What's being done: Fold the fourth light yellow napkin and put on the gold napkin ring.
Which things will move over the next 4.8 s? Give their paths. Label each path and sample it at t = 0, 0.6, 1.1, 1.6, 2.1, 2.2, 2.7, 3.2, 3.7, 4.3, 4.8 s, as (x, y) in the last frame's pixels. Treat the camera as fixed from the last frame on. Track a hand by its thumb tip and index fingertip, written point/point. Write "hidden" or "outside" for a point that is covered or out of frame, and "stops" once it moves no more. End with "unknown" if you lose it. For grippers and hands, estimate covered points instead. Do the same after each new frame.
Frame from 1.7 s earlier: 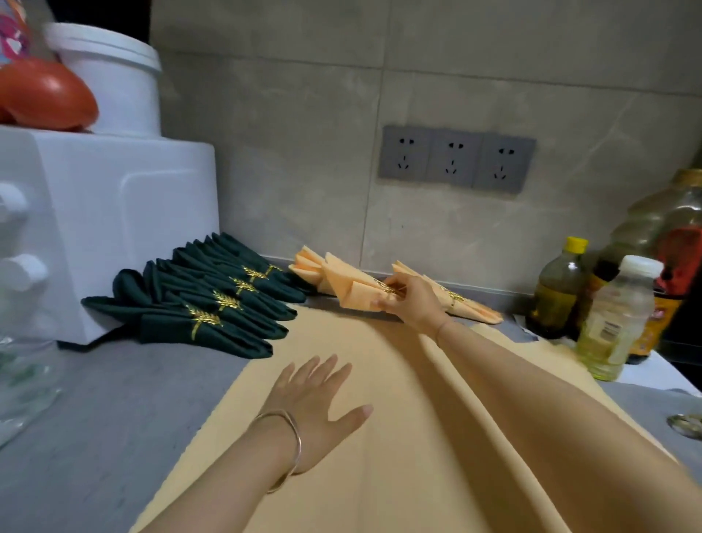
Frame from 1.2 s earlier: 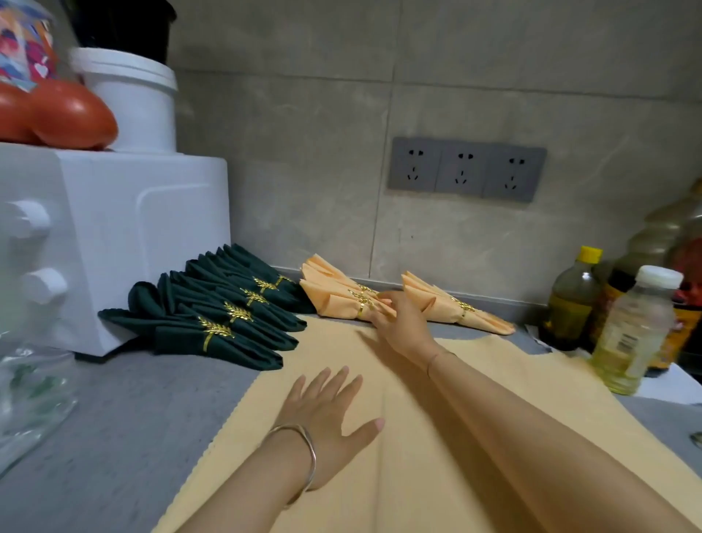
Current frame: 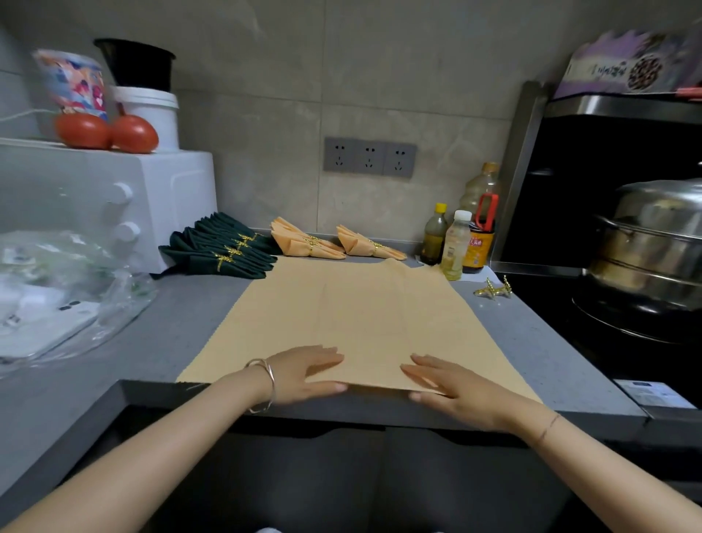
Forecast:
light yellow cloth napkin: (356, 313) (358, 313) (362, 317) (393, 371) (376, 366) (375, 365) (373, 364) (376, 348) (370, 345) (372, 341) (365, 347)
left hand: (352, 391)/(346, 354) (318, 369)/(312, 349) (290, 338)/(282, 352) (300, 319)/(268, 303) (301, 296)/(297, 298) (302, 291)/(298, 291) (300, 291)/(294, 275) (353, 339)/(348, 319) (323, 334)/(314, 313) (279, 327)/(265, 308) (279, 326)/(263, 306)
right hand: (410, 395)/(400, 360) (429, 374)/(412, 368) (447, 358)/(466, 377) (482, 337)/(510, 337) (440, 313)/(448, 317) (439, 307)/(445, 313) (433, 304)/(440, 294) (365, 333)/(360, 318) (426, 342)/(429, 325) (473, 344)/(482, 352) (364, 300)/(377, 295)

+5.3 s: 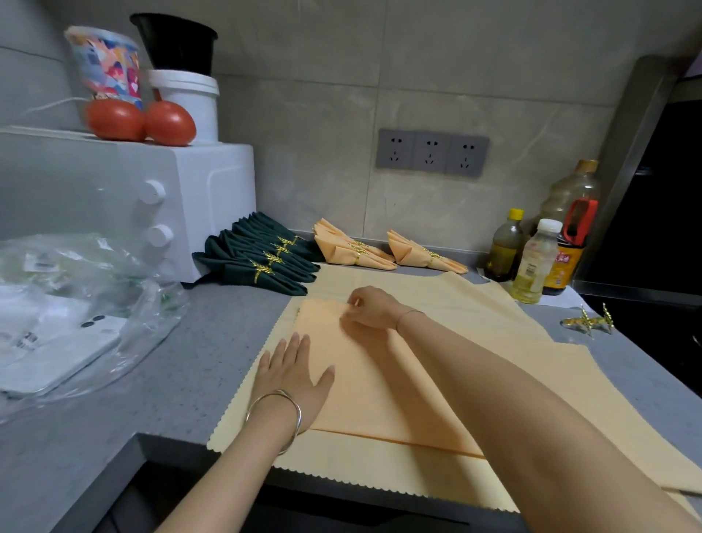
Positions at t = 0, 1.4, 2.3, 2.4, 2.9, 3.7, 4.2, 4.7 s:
light yellow cloth napkin: (428, 379) (465, 393) (456, 389) (458, 387) (448, 392) (459, 388) stops
left hand: (327, 359)/(302, 326) (347, 392)/(342, 360) (361, 366)/(355, 337) (361, 366)/(355, 336) (369, 369)/(371, 338) (434, 378)/(410, 342) (436, 379)/(444, 357) (452, 385)/(448, 357)
right hand: (344, 314)/(349, 306) (456, 444)/(430, 426) (379, 360)/(369, 339) (383, 361)/(376, 337) (417, 320)/(417, 309) (513, 339)/(525, 333) (536, 385)/(528, 381) (491, 449)/(474, 441)

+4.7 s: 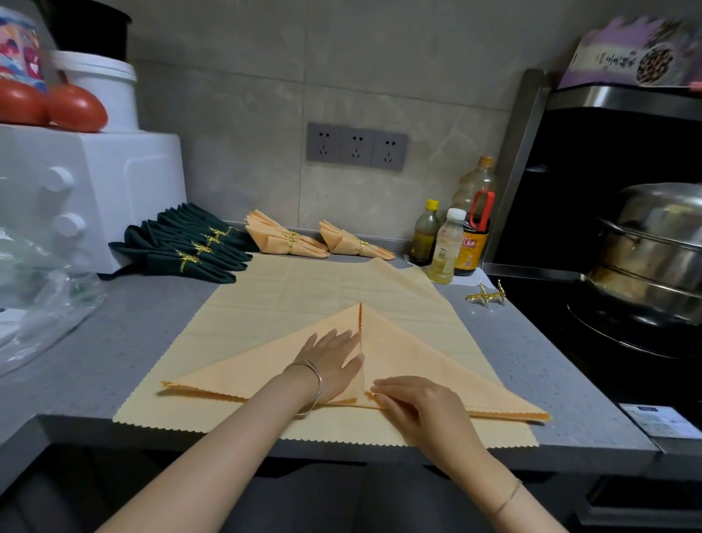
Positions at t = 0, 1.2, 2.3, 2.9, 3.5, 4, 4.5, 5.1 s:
light yellow cloth napkin: (362, 357) (361, 362) (359, 362) (351, 355) (339, 353) (342, 351) (345, 354) (342, 357)
left hand: (359, 352)/(359, 330) (366, 361)/(366, 336) (366, 440)/(373, 395) (363, 430)/(373, 392) (367, 415)/(373, 397) (380, 438)/(383, 381) (388, 449)/(381, 379) (364, 436)/(357, 365)
right hand: (377, 397)/(369, 395) (430, 374)/(424, 345) (419, 407)/(401, 388) (422, 280)/(417, 275) (364, 310)/(366, 314) (385, 295)/(378, 292) (399, 404)/(376, 376) (400, 382)/(384, 360)

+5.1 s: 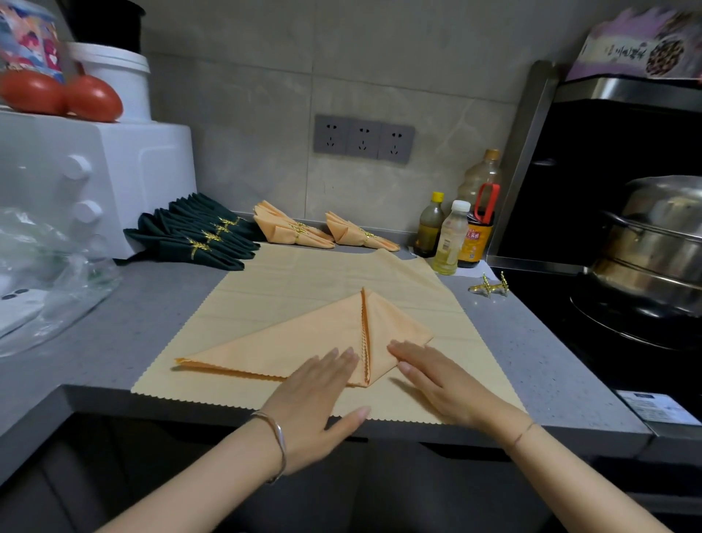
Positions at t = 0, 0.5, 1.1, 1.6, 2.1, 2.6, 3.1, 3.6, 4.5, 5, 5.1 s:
light yellow cloth napkin: (346, 339) (344, 337) (358, 356) (358, 354) (374, 332) (384, 338) (382, 346) (383, 340) (385, 341) (381, 336) (380, 336)
left hand: (365, 409)/(360, 346) (342, 403)/(346, 355) (293, 353)/(319, 358) (311, 343)/(307, 358) (324, 330)/(309, 343) (332, 310)/(329, 314) (362, 315)/(353, 292) (372, 343)/(362, 317) (368, 347)/(382, 325) stops
right hand: (401, 363)/(386, 343) (355, 384)/(352, 381) (413, 380)/(409, 379) (398, 387)/(409, 386) (400, 367)/(412, 376) (423, 307)/(423, 305) (415, 312)/(425, 306) (425, 311)/(422, 308) (405, 321)/(402, 305) (414, 374)/(395, 341) (428, 371)/(402, 344)

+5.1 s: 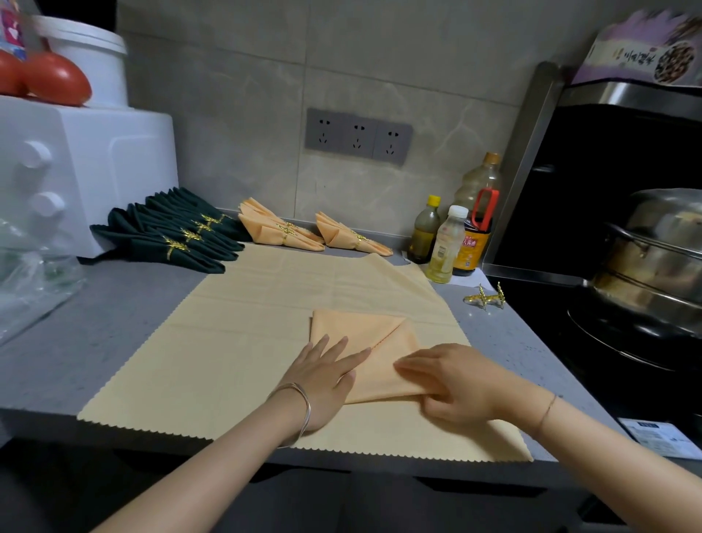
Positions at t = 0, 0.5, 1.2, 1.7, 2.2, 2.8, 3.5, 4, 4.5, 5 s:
light yellow cloth napkin: (367, 354) (360, 345) (363, 348) (382, 371) (396, 384) (393, 382) (393, 378) (384, 373) (395, 363) (393, 365)
left hand: (350, 364)/(372, 341) (368, 374)/(372, 345) (350, 322)/(349, 301) (346, 329)/(333, 308) (394, 346)/(399, 325) (381, 358)/(390, 336) (375, 397)/(376, 353) (355, 395)/(342, 381) (369, 349)/(376, 317) (376, 358)/(388, 338)
right hand: (419, 394)/(392, 363) (406, 347)/(413, 359) (399, 352)/(409, 341) (396, 339)/(417, 326) (400, 332)/(417, 330) (440, 388)/(420, 371) (423, 429)/(423, 399) (410, 404)/(425, 398) (414, 376)/(415, 350) (415, 372)/(406, 352)

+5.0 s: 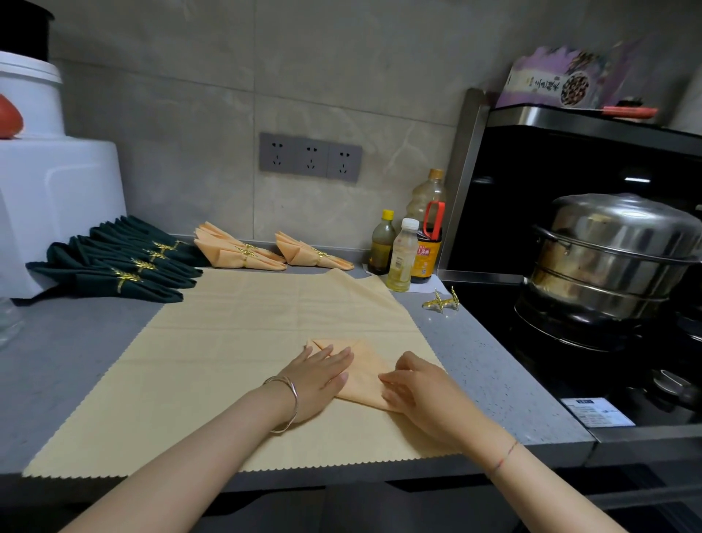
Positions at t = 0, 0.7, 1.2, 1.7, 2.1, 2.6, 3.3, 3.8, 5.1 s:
light yellow cloth napkin: (360, 376) (352, 365) (329, 373) (331, 387) (327, 388) (330, 371) (333, 374) (352, 358) (342, 311)
gold napkin ring: (434, 303) (434, 303) (434, 303) (434, 303) (434, 303) (434, 303) (434, 303) (434, 303) (418, 291)
left hand: (343, 371)/(354, 350) (343, 359)/(352, 341) (316, 389)/(333, 347) (325, 415)/(330, 372) (328, 418)/(342, 379) (311, 372)/(270, 374) (319, 354)/(318, 323) (351, 367)/(367, 341) (358, 308)/(356, 298)
right hand: (380, 379)/(371, 362) (380, 376)/(357, 370) (339, 376)/(336, 383) (354, 365)/(355, 368) (358, 411)/(347, 400) (359, 384)/(357, 388) (354, 381)/(373, 374) (369, 352)/(389, 361) (411, 296)/(417, 300)

